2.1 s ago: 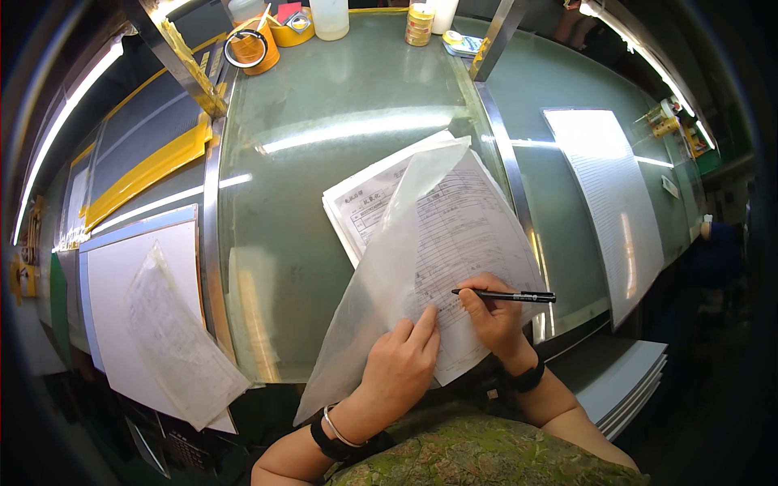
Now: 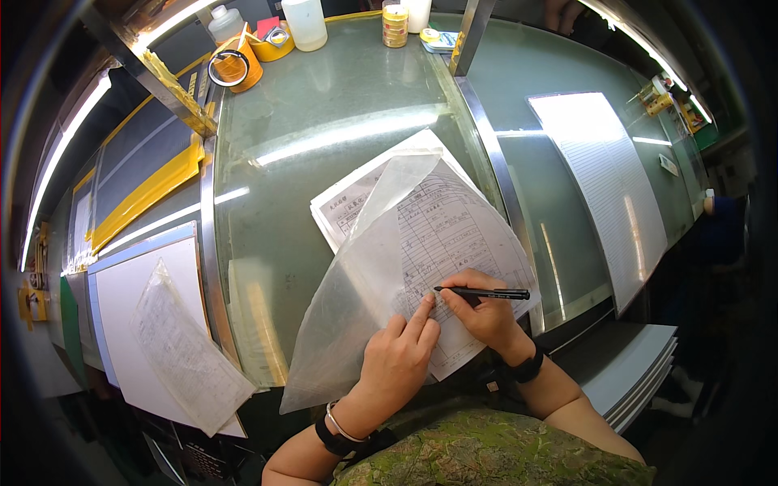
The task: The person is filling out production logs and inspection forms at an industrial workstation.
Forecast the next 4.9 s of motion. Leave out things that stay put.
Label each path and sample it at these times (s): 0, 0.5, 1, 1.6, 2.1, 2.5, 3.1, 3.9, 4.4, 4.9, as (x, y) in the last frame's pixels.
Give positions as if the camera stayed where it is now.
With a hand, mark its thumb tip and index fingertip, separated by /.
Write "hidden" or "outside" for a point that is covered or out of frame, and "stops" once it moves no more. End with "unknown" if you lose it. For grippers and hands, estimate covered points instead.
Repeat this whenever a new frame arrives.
black pen: (484, 292) (484, 292) (487, 290) (485, 290) (488, 285) (486, 288) (504, 260) (493, 257) (494, 262) (559, 240)
white form in translucent sleeve: (435, 255) (438, 255) (440, 255) (441, 257) (442, 258) (443, 262) (580, 418) (534, 480) stops
right hand: (445, 294)/(446, 286) (444, 294)/(445, 286) (447, 293)/(448, 285) (446, 292)/(448, 283) (446, 290)/(447, 285) (446, 289)/(448, 283) (469, 254)/(461, 251) (473, 246)/(459, 233) (472, 248)/(459, 232) (541, 224)/(526, 219)

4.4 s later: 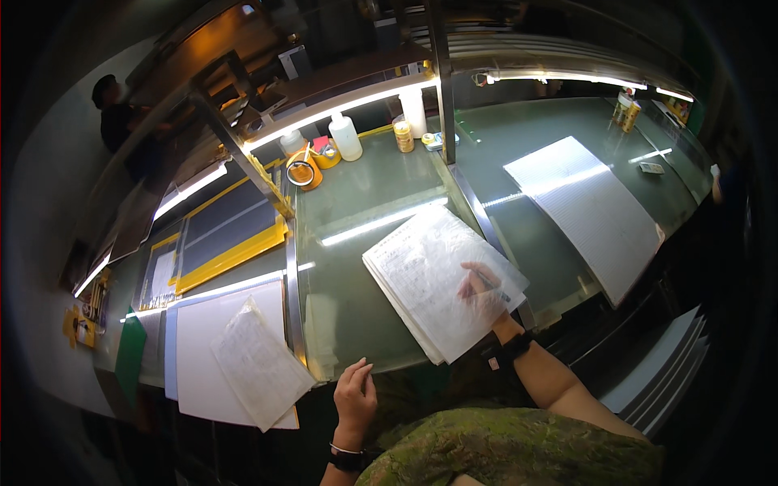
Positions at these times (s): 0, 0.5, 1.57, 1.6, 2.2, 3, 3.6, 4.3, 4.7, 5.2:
black pen: (489, 283) (541, 260) (525, 284) (524, 285) (505, 299) (475, 306) (480, 306) (487, 289) (482, 265) (445, 330)
yellowed form in translucent sleeve: (260, 364) (260, 364) (260, 361) (260, 361) (255, 313) (379, 307) (402, 300) (414, 291) (431, 284) (435, 279)
left hand: (368, 376)/(368, 367) (274, 379)/(259, 369) (242, 381)/(231, 387) (240, 380)/(230, 385) (220, 345)/(221, 341) (334, 333)/(336, 334) (367, 339)/(333, 318) (379, 348)/(378, 329) (379, 332)/(384, 320) (413, 345)/(411, 326)
right hand: (469, 275)/(461, 267) (524, 252)/(513, 252) (510, 276)/(512, 261) (510, 276)/(513, 261) (495, 291)/(497, 272) (457, 317)/(456, 326) (456, 320)/(457, 328) (463, 294)/(466, 308) (480, 273)/(486, 264) (446, 333)/(442, 318)

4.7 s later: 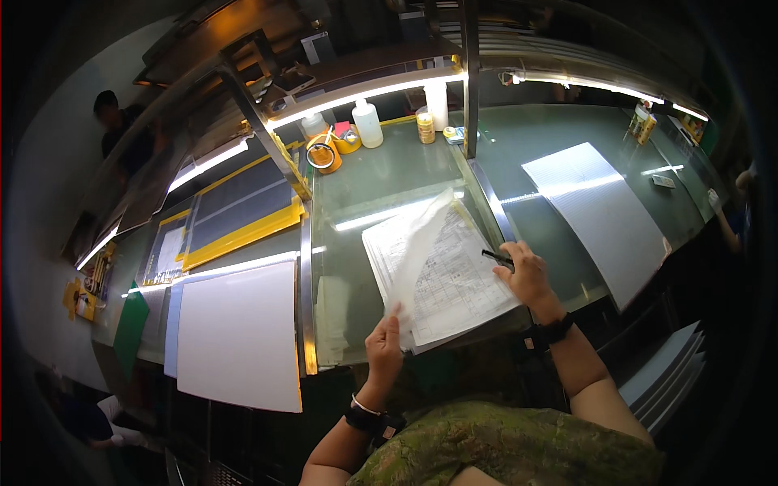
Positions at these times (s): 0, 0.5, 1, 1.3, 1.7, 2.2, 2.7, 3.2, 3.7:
black pen: (498, 259) (458, 320) (468, 316) (413, 347) (445, 324) (486, 291) (486, 304) (480, 306) (477, 308)
left hand: (392, 319)/(397, 306) (427, 333)/(425, 314) (427, 330)/(415, 302) (397, 334)/(396, 312) (432, 318)/(436, 308) (447, 337)/(450, 316) stops
right hand: (496, 266)/(502, 258) (458, 324)/(456, 308) (472, 321)/(474, 318) (430, 340)/(403, 325) (446, 344)/(429, 339) (477, 281)/(461, 303) (459, 303)/(461, 299) (452, 309)/(453, 305) (451, 309)/(453, 305)

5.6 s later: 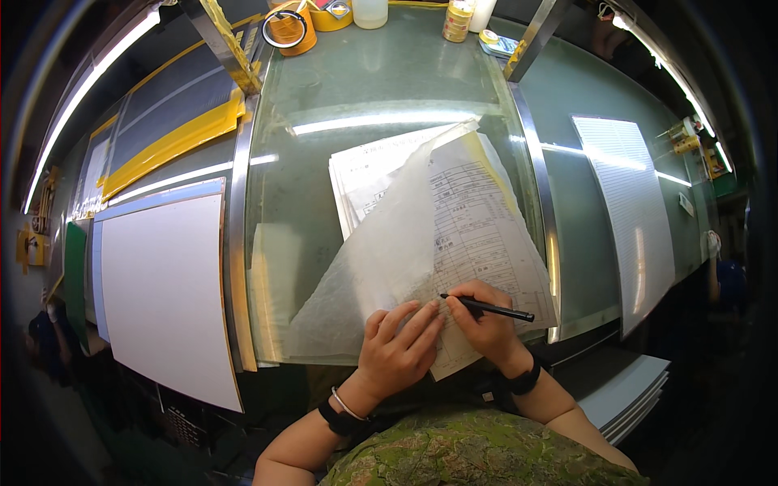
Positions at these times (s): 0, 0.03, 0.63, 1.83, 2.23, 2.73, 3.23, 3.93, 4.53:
black pen: hidden hidden (488, 306) (493, 300) (493, 299) (493, 299) (497, 293) (569, 311) (558, 290)
yellowed form in translucent sleeve: (459, 247) (460, 247) (458, 247) (452, 249) (451, 249) (451, 249) (451, 250) (459, 250) (442, 248)
left hand: (427, 337)/(440, 317) (427, 337)/(441, 317) (427, 337)/(440, 316) (424, 335)/(436, 316) (424, 335)/(437, 317) (424, 335)/(436, 317) (424, 335)/(436, 318) (436, 353)/(450, 335) (356, 354)/(365, 350)

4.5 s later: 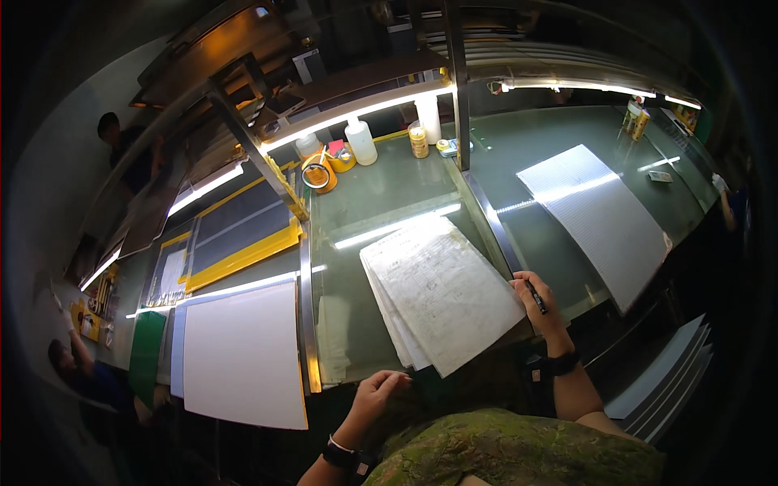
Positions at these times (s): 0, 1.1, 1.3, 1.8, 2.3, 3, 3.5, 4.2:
black pen: (535, 295) (512, 306) (505, 307) (507, 311) (529, 299) (487, 311) (511, 311) (511, 315)
white form in translucent sleeve: (394, 317) (394, 317) (394, 317) (394, 317) (394, 317) (442, 299) (442, 308) (443, 309)
yellowed form in translucent sleeve: (440, 292) (430, 292) (430, 293) (431, 294) (404, 315) (374, 322) (302, 311) (316, 309)
left hand: (394, 373)/(402, 374) (399, 356)/(400, 361) (390, 339)/(392, 338) (398, 330)/(396, 334) (366, 347)/(372, 347) (347, 358)/(353, 355) (286, 364)/(292, 360) (295, 361)/(302, 357)
right hand: (518, 282)/(518, 275) (497, 299)/(498, 279) (493, 301)/(493, 282) (494, 305)/(493, 287) (507, 286)/(502, 285) (471, 326)/(479, 333) (494, 323)/(499, 329) (497, 325)/(504, 329)

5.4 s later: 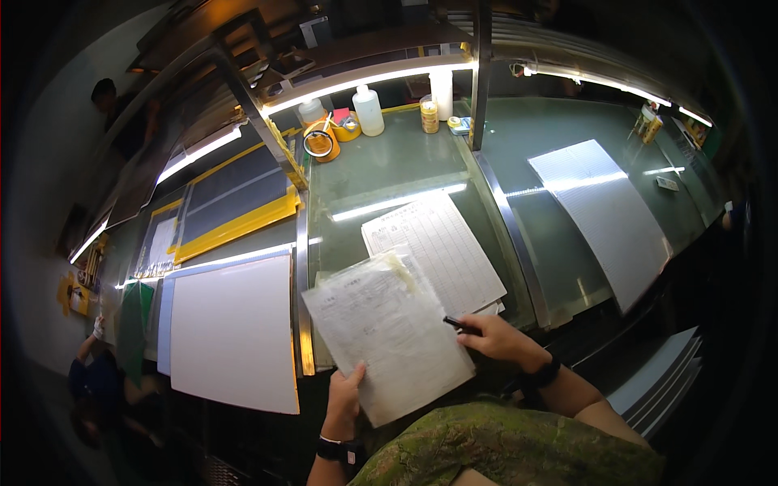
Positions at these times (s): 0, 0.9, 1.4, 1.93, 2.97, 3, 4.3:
black pen: (462, 326) (473, 255) (446, 196) hidden hidden hidden hidden
yellowed form in translucent sleeve: (387, 334) (353, 303) (357, 298) (364, 297) (357, 296) (355, 296) (234, 356)
left hand: (359, 362)/(362, 358) (325, 339)/(319, 340) (327, 337)/(325, 341) (335, 341)/(334, 346) (325, 332)/(321, 333) (323, 332)/(321, 333) (233, 384)/(239, 381)
right hand: (461, 335)/(458, 328) (464, 262)/(465, 261) (443, 205)/(438, 198) (338, 121)/(335, 118) (469, 254)/(486, 241) (467, 254)/(485, 241) (433, 32)/(425, 37)

